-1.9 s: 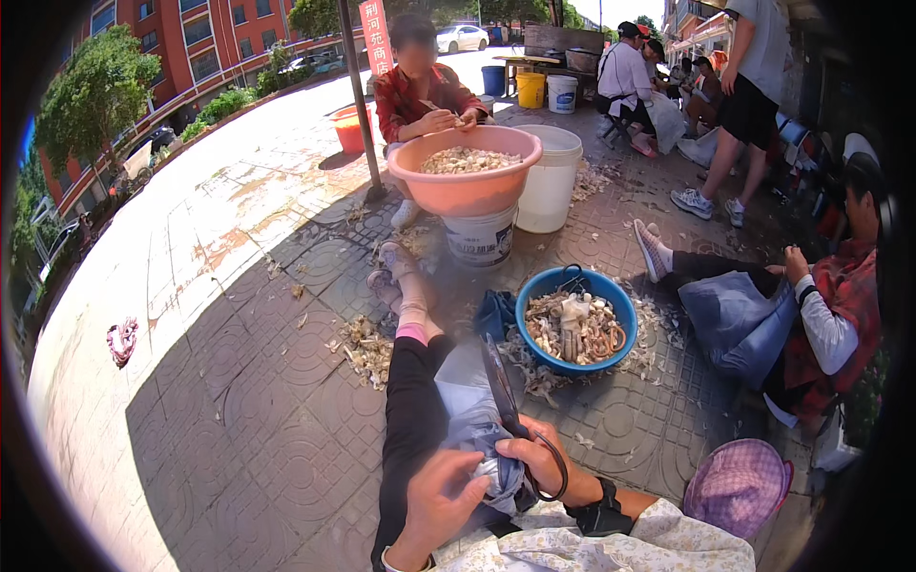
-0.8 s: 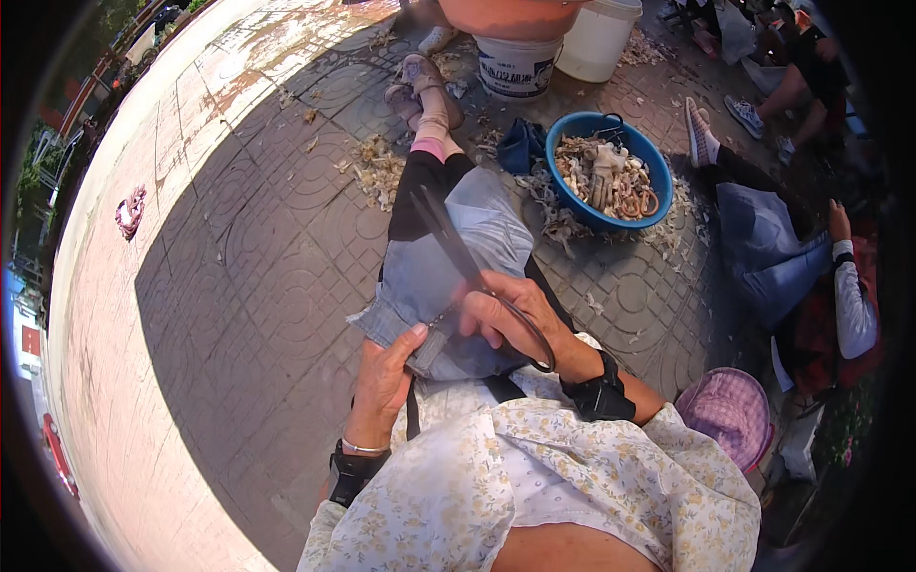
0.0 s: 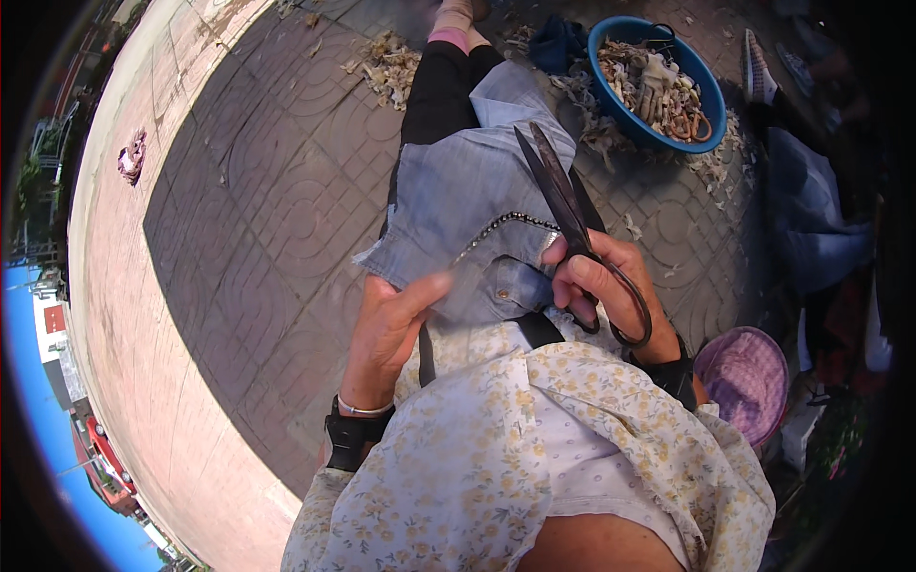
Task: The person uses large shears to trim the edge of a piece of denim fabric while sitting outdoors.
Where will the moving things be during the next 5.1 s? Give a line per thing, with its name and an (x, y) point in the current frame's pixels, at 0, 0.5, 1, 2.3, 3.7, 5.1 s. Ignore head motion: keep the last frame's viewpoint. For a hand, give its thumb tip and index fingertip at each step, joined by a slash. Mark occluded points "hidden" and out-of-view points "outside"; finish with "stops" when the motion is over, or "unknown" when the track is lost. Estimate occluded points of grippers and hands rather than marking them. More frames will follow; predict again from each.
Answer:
large dark metal shears: (577, 240) (572, 248) (564, 277) (564, 279) (565, 236) (545, 281)
piece of blue denim with beaded trim: (469, 214) (471, 212) (463, 181) (462, 196) stops
left hand: (447, 278)/(440, 231) (457, 268)/(450, 220) (447, 230)/(438, 185) (407, 230)/(413, 201) (397, 213)/(405, 188) (375, 199)/(376, 176)
right hand: (570, 261)/(551, 265) (570, 272)/(549, 275) (594, 307)/(553, 315) (585, 295)/(553, 317) (570, 246)/(550, 269) (561, 303)/(542, 313)

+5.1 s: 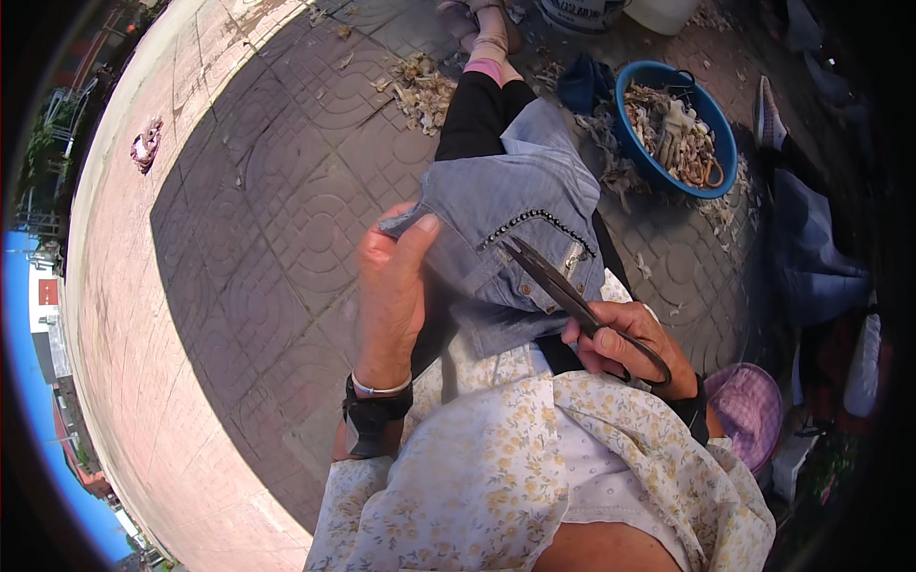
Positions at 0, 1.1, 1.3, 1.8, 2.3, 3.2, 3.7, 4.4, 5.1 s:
large dark metal shears: (581, 315) (662, 128) (698, 122) (819, 108) (786, 150) (684, 190) (674, 242) (602, 318) (604, 316)
piece of blue denim with beaded trim: (508, 229) (556, 264) (590, 254) (641, 214) (587, 215) (569, 241) (546, 241) (556, 233) (556, 231)
left hand: (427, 223)/(426, 201) (630, 173)/(607, 207) (603, 165)/(617, 212) (570, 283)/(573, 266) (431, 260)/(424, 244) (557, 255)/(547, 231) (519, 251)/(518, 227) (522, 259)/(513, 228) (524, 260)/(518, 232)
right hand: (597, 335)/(574, 343) (615, 192)/(626, 123) (649, 162)/(662, 108) (777, 100)/(789, 70) (747, 156)/(752, 120) (637, 213)/(646, 175) (677, 267)/(637, 254) (618, 337)/(587, 357) (616, 333)/(593, 358)

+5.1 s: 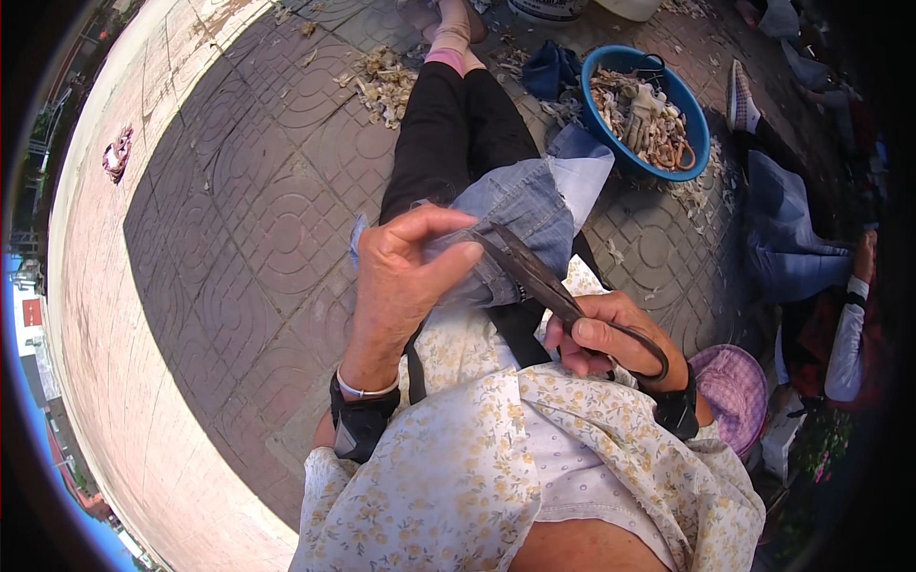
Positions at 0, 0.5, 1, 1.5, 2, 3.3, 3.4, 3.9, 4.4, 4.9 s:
large dark metal shears: (567, 307) (563, 306) (612, 242) (560, 308) (557, 309) (569, 306) (559, 314) (556, 313) stops
piece of blue denim with beaded trim: (511, 222) (510, 218) (490, 227) (495, 217) (495, 218) (479, 238) (482, 231) (491, 222) stops
left hand: (479, 253)/(472, 225) (484, 251)/(483, 235) (516, 281)/(514, 265) (458, 244)/(455, 223) (461, 252)/(457, 231) (443, 259)/(437, 241) (449, 261)/(443, 239) (456, 255)/(450, 240) (454, 253)/(448, 235) (457, 262)/(449, 245)
right hand: (579, 325)/(558, 351) (581, 325)/(547, 344) (628, 260)/(574, 284) (590, 323)/(547, 344) (583, 320)/(550, 350) (610, 324)/(555, 334) (589, 337)/(548, 347) (578, 330)/(548, 350) (577, 321)/(549, 351) (549, 340)/(546, 343)

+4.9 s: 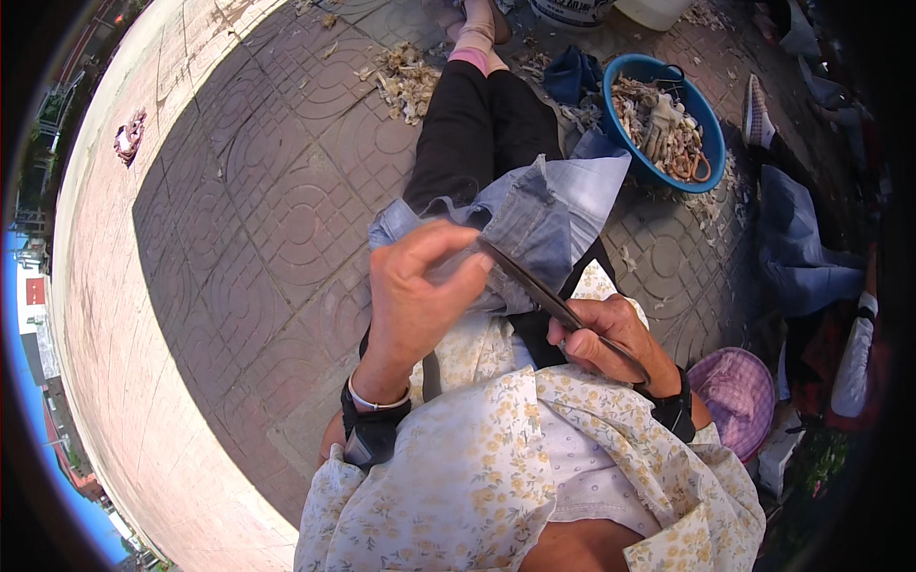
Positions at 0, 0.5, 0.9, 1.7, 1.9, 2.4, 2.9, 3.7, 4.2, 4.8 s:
large dark metal shears: (570, 316) (578, 312) (575, 318) (577, 317) (573, 317) (579, 317) (578, 319) (573, 317) (585, 302) (585, 322)
left hand: (481, 262)/(474, 244) (478, 258)/(472, 239) (480, 258)/(475, 240) (485, 259)/(478, 243) (495, 268)/(489, 256) (484, 259)/(476, 241) (480, 259)/(475, 241) (484, 262)/(474, 243) (491, 266)/(483, 248) (488, 262)/(483, 241)
right hand: (571, 344)/(564, 346) (602, 332)/(564, 343) (596, 341)/(565, 350) (589, 335)/(567, 349) (579, 335)/(564, 345) (606, 334)/(566, 348) (605, 340)/(571, 354) (581, 337)/(570, 350) (618, 324)/(570, 336) (618, 342)/(577, 357)

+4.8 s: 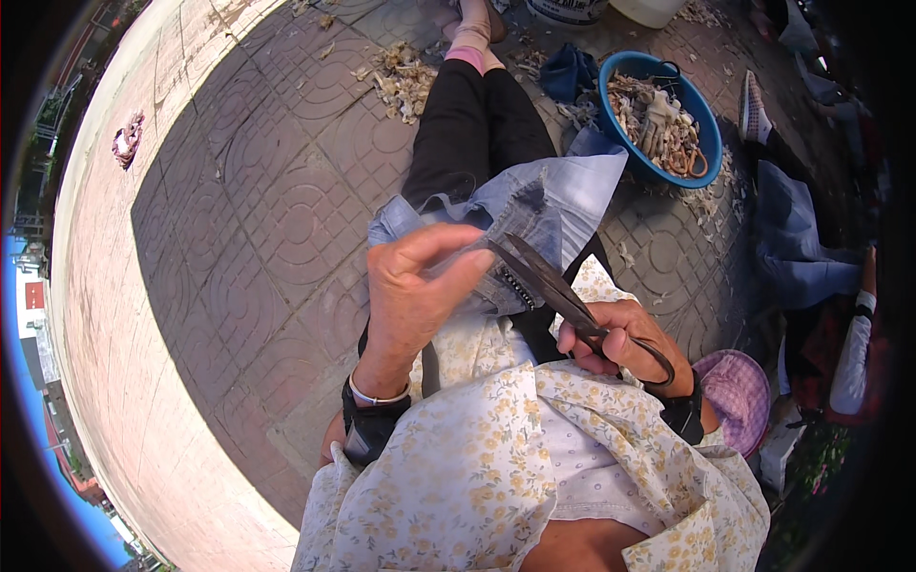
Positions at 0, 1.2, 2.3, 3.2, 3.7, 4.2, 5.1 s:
large dark metal shears: (581, 317) (572, 315) (574, 315) (568, 311) (577, 275) (555, 278) (505, 258)
piece of blue denim with beaded trim: (515, 223) (511, 222) (508, 222) (511, 221) (525, 219) (516, 239) (558, 213)
left hand: (483, 259)/(478, 238) (487, 260)/(482, 247) (475, 256)/(470, 238) (476, 257)/(473, 247) (478, 273)/(473, 258) (469, 335)/(458, 323) (460, 358)/(453, 340)
right hand: (614, 337)/(574, 353) (572, 338)/(572, 347) (599, 333)/(568, 350) (573, 337)/(569, 347) (573, 294)/(555, 305) (544, 294)/(543, 312) (491, 317)/(484, 252)

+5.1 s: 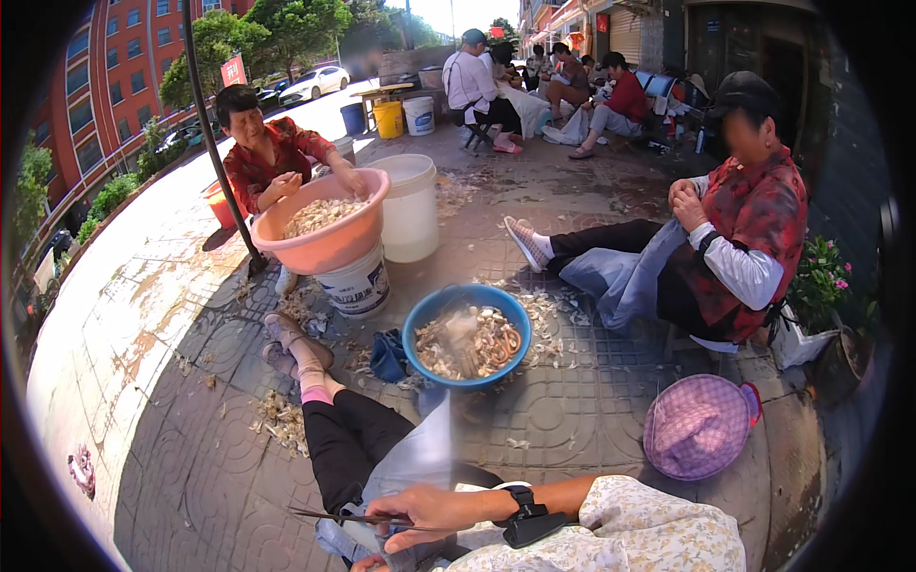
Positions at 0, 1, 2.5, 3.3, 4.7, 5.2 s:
large dark metal shears: (379, 521) (388, 532) (358, 510) (365, 479) (420, 529) (420, 531)
piece of blue denim with beaded trim: (401, 479) (404, 479) (392, 470) (395, 499) (362, 504) (364, 504)
left hand: outside (372, 554)/(371, 548) (330, 562)/(327, 555) (351, 533)/(351, 531) stops
right hand: (388, 550)/(371, 523) (399, 556)/(374, 534) (358, 540)/(344, 515) (364, 507)/(363, 497) (427, 528)/(442, 549) (426, 530)/(441, 551)

